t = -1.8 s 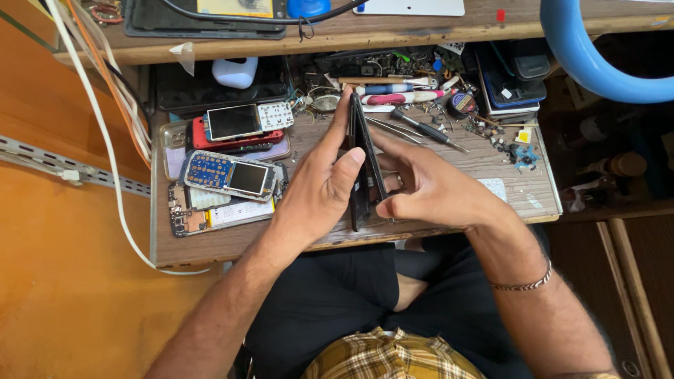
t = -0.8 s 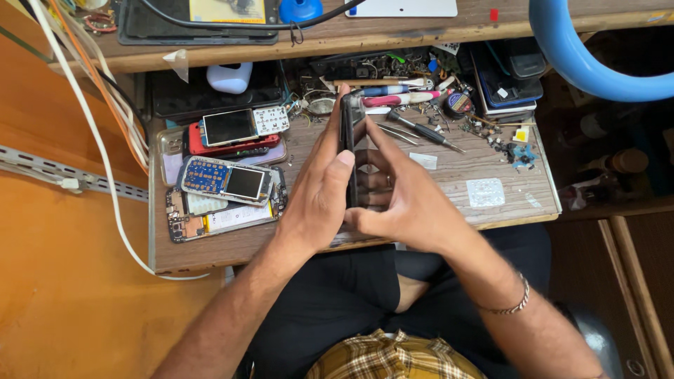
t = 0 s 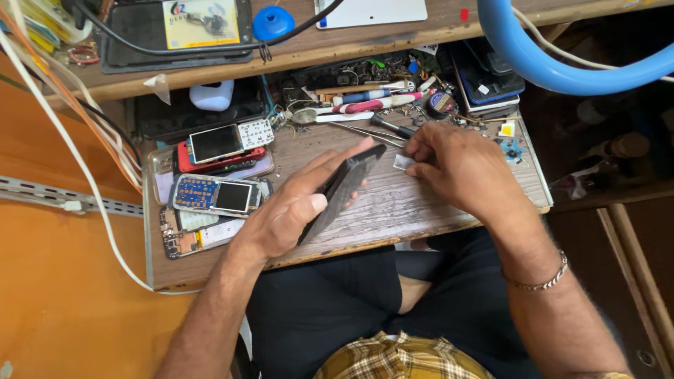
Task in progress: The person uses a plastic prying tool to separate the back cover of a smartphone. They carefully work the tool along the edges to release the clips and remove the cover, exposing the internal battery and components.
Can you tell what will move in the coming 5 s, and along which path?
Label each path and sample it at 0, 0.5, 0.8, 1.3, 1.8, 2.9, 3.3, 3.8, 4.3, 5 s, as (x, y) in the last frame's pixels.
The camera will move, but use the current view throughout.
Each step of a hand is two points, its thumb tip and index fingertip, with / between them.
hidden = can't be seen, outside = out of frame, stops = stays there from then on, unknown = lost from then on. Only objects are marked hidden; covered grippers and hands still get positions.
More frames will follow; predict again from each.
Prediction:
black smartphone body: (345, 193) (347, 195) (344, 201) (336, 204) (334, 204) (341, 204) (342, 206) (344, 205) (341, 205) (335, 203)
small thin rectangular prying tool: (404, 163) (391, 165) (379, 166) (367, 167) (365, 167) (364, 155) hidden hidden hidden hidden
right hand: (412, 169)/(416, 152) (406, 153)/(408, 140) (389, 165)/(385, 150) (382, 165)/(378, 150) (376, 159)/(378, 158) (382, 158)/(373, 141) (385, 161)/(380, 146) (397, 163)/(391, 148) (393, 164)/(387, 148) (378, 159)/(365, 152)

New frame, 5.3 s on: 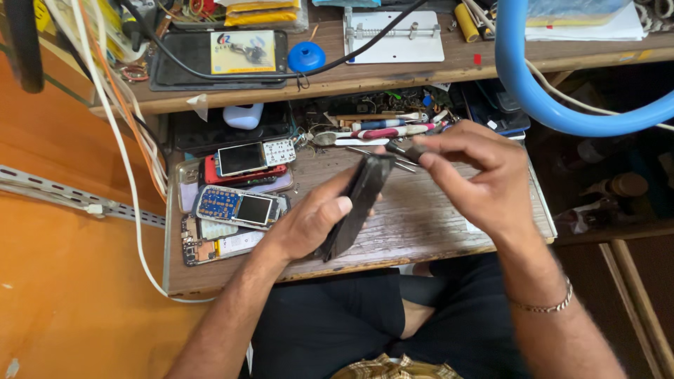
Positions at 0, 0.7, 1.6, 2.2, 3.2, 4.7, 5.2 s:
black smartphone body: (361, 205) (355, 184) (400, 167) (404, 170) (386, 218) stops
black phone back cover: (351, 198) (344, 175) (297, 185) (241, 192) (244, 191) stops
black precision screwdriver: (413, 155) (413, 155) (413, 155) (413, 155) (413, 155) (439, 141) (441, 151)
left hand: (345, 201)/(374, 157) (353, 175)/(342, 134) (298, 180)/(295, 147) (234, 179)/(225, 162) (236, 173)/(233, 161) (393, 237)/(384, 190) (394, 255)/(367, 176)
right hand: (424, 162)/(420, 142) (364, 248)/(368, 179) (425, 203)/(393, 176) (431, 205)/(397, 178) (406, 253)/(398, 191) (452, 148)/(471, 143) (465, 174)/(512, 144)

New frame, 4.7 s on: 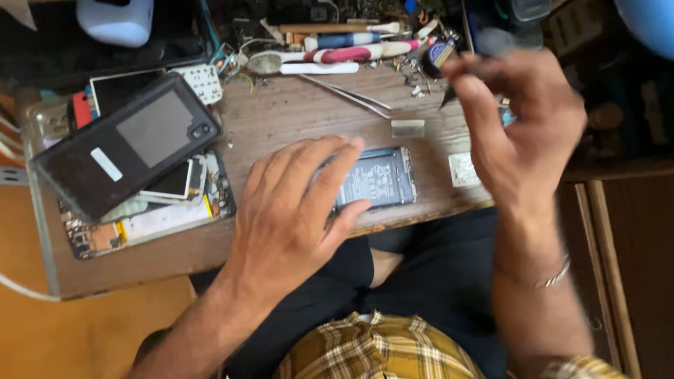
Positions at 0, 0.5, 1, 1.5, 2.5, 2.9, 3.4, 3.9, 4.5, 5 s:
black precision screwdriver: (469, 76) (470, 109) (467, 110) (458, 123) (467, 120) (465, 120) (444, 123) (447, 123) (443, 118) (445, 127)
left hand: (362, 209)/(352, 145) (363, 226)/(326, 121) (360, 229)/(321, 116) (357, 227)/(320, 116) (357, 227)/(314, 113) stops
right hand: (457, 78)/(485, 69) (465, 117)/(545, 72) (456, 114)/(523, 76) (439, 126)/(503, 87) (461, 117)/(521, 78) (457, 116)/(508, 76) (438, 108)/(459, 83) (442, 105)/(461, 87) (427, 116)/(465, 71) (437, 122)/(467, 90)

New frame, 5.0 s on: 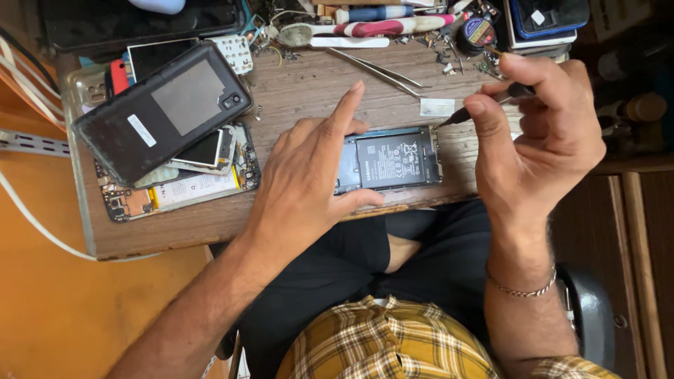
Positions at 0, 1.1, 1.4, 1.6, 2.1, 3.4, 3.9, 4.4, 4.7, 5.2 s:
black precision screwdriver: (482, 106) (488, 98) (482, 103) (491, 91) (494, 95) (476, 123) (485, 123) (485, 122) (479, 127) (482, 129)
right hand: (472, 102)/(509, 69) (481, 88)/(509, 47) (476, 86)/(505, 46) (487, 84)/(522, 33) (485, 91)/(548, 25) (471, 118)/(506, 73) (484, 115)/(510, 70) (475, 123)/(515, 65) (468, 118)/(505, 84) (476, 126)/(506, 85)

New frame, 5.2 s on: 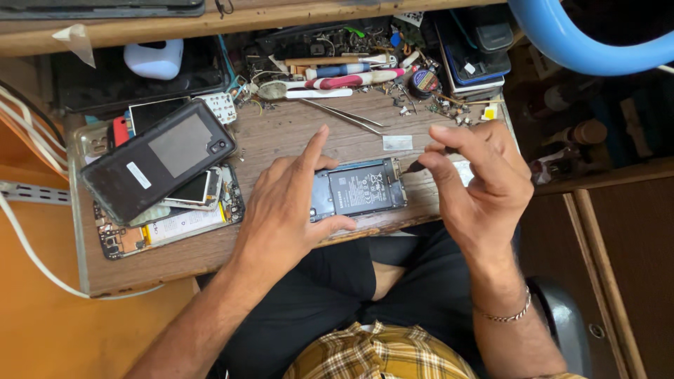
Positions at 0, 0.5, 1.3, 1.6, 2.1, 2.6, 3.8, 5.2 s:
black precision screwdriver: (428, 160) (434, 154) (433, 148) (430, 150) (429, 155) (437, 149) (431, 163) (416, 162)
right hand: (424, 158)/(438, 124) (422, 148)/(446, 111) (430, 148)/(441, 105) (434, 146)/(443, 107) (423, 158)/(445, 107) (438, 148)/(465, 97) (429, 166)/(468, 120) (406, 159)/(418, 120)

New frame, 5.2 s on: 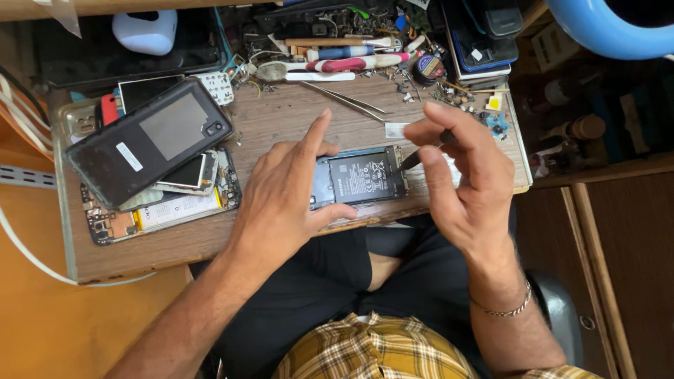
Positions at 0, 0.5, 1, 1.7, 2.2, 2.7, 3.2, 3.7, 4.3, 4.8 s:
black precision screwdriver: (425, 152) (424, 155) (426, 154) (423, 155) (429, 148) (435, 128) (429, 126) (430, 127) (409, 131) (412, 114)
right hand: (415, 148)/(430, 107) (422, 161)/(430, 121) (431, 154)/(434, 120) (419, 153)/(427, 107) (422, 156)/(444, 97) (439, 117)/(467, 77) (431, 115)/(453, 76) (432, 116)/(458, 77) (409, 127)/(408, 84) (401, 115)/(411, 64)

